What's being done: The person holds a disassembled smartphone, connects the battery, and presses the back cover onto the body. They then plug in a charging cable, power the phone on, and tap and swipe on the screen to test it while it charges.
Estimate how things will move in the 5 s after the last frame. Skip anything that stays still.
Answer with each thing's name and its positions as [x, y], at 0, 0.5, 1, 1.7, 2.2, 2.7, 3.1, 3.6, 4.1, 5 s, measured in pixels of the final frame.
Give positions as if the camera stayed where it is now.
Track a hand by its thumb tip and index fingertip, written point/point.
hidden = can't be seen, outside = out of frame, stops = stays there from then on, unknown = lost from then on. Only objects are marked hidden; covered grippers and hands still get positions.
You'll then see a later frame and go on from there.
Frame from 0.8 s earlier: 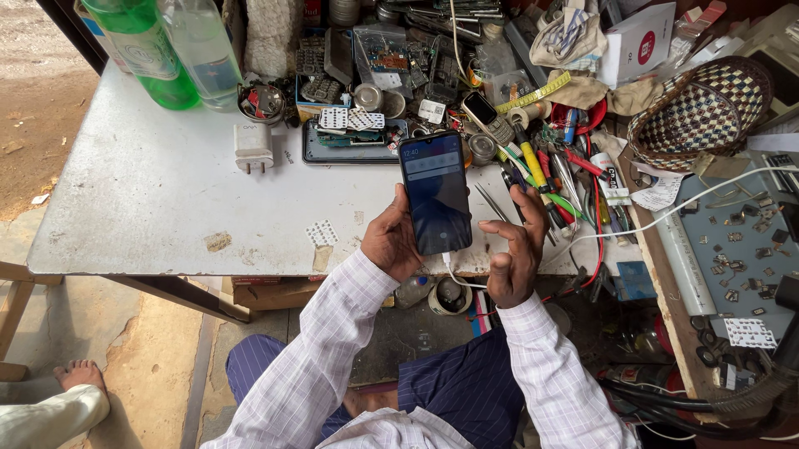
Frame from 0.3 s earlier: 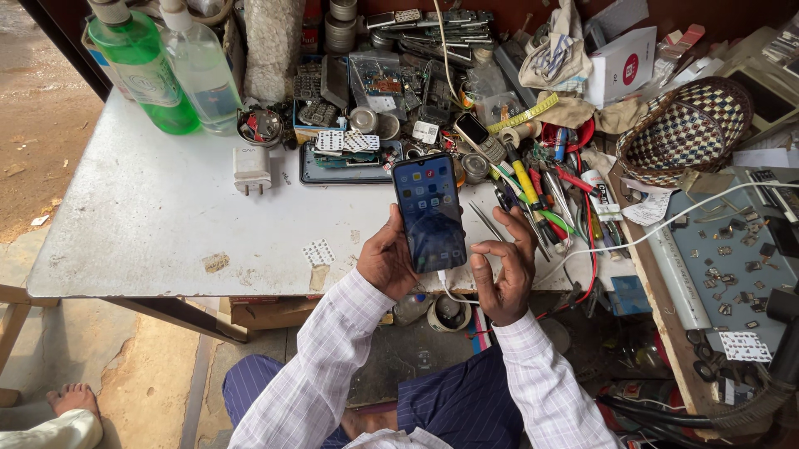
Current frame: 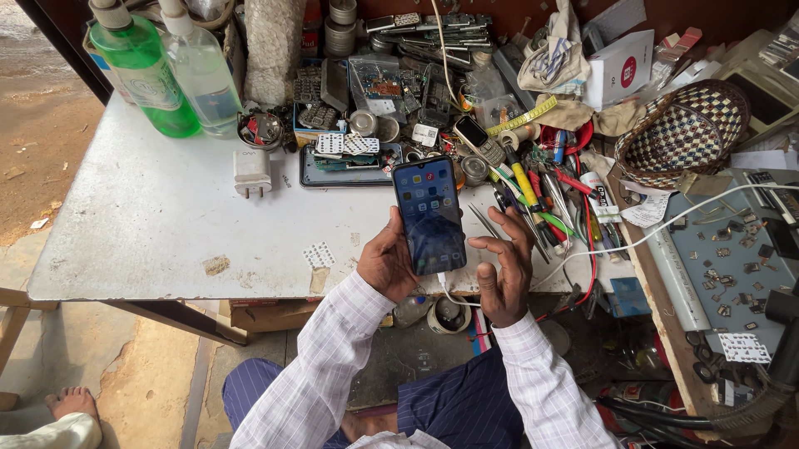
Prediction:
right hand: [484, 265]/[475, 242] [490, 268]/[470, 239] [492, 269]/[470, 243] [486, 258]/[480, 244] [492, 277]/[476, 254] [452, 302]/[439, 247] [463, 287]/[460, 231] [457, 306]/[447, 261] [461, 300]/[461, 257] [456, 279]/[478, 251]

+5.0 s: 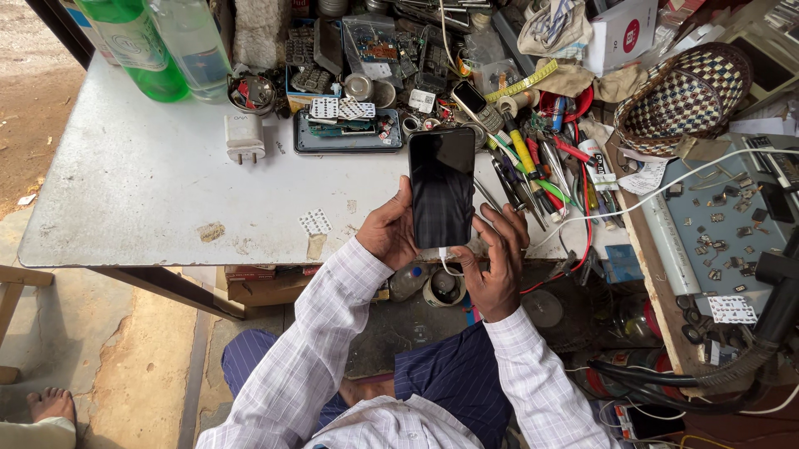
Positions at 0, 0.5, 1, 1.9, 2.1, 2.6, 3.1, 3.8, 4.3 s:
black touchscreen smartphone: [442, 188] [479, 133] [466, 113] [455, 110] stops
left hand: [400, 178]/[446, 186] [427, 127]/[470, 137] [420, 105]/[471, 113] [410, 99]/[468, 106] stops
right hand: [453, 248]/[474, 220] [468, 203]/[500, 177] [460, 179]/[490, 154] [460, 191]/[482, 158] [459, 199]/[474, 163] [453, 201]/[466, 164] [456, 205]/[463, 166] [449, 204]/[459, 156] [470, 198]/[480, 162]

